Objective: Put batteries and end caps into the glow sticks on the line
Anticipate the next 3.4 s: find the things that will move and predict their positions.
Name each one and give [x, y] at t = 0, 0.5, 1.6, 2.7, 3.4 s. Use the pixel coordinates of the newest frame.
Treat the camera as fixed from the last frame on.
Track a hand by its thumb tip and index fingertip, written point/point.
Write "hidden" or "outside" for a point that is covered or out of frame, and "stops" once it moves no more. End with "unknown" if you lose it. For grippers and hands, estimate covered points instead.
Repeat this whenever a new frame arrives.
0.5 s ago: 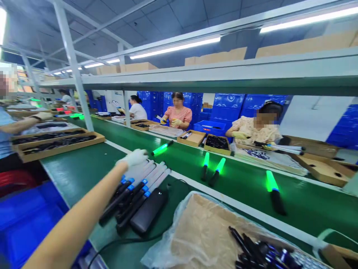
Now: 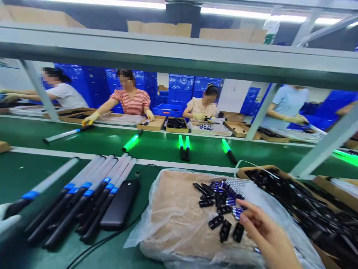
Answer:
right hand: [242, 219]/[238, 205] [244, 215]/[235, 214] [205, 228]/[205, 233] [222, 208]/[217, 200] [223, 213]/[220, 209]

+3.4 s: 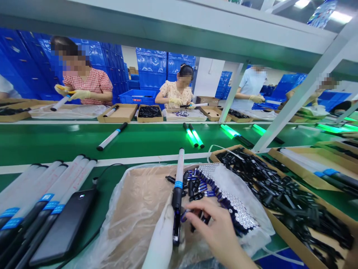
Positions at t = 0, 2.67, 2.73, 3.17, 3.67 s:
black plastic battery cap: hidden hidden hidden [243, 189] [176, 239]
right hand: [190, 212]/[187, 209] [273, 186]/[262, 182] [273, 189]/[262, 184] [246, 189]/[242, 177] [176, 240]/[173, 227]

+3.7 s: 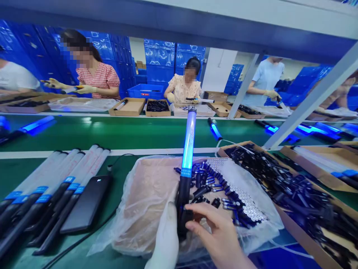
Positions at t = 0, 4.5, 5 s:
glow stick with black handle: [186, 176] [210, 122] [210, 122]
left hand: [178, 201]/[181, 190] [182, 202]/[174, 184] unknown
right hand: [186, 221]/[183, 210] [214, 202]/[207, 203] [225, 210]/[218, 217]

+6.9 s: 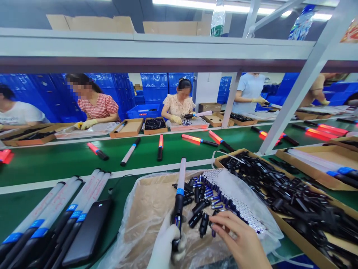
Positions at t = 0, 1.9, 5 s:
glow stick with black handle: [180, 197] hidden [86, 162]
right hand: [214, 224]/[209, 221] [274, 195]/[269, 187] [204, 209]/[194, 206]

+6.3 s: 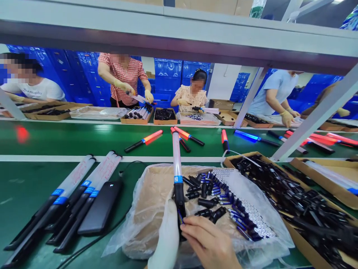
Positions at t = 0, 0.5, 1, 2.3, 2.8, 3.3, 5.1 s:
glow stick with black handle: [178, 184] [180, 181] [183, 182] [185, 181] [189, 189] [190, 188] [196, 184]
small blue battery: [181, 219] [183, 210] hidden hidden hidden hidden hidden
left hand: [176, 201]/[180, 196] [184, 207]/[176, 190] [188, 205]/[183, 189] [186, 197]/[178, 184] [194, 207]/[187, 199] [183, 203]/[189, 207] [194, 201]/[192, 198]
right hand: [189, 233]/[182, 231] [195, 212]/[195, 210] [221, 198]/[216, 194] [229, 203]/[223, 206] [222, 217]/[219, 213] [193, 209]/[188, 206] [274, 196]/[269, 176]

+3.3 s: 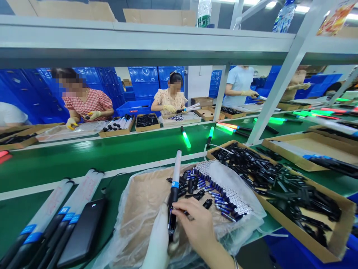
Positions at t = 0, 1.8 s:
left hand: [168, 206]/[176, 208] [176, 200]/[177, 199]
right hand: [175, 208]/[171, 207] [244, 178]/[240, 161]

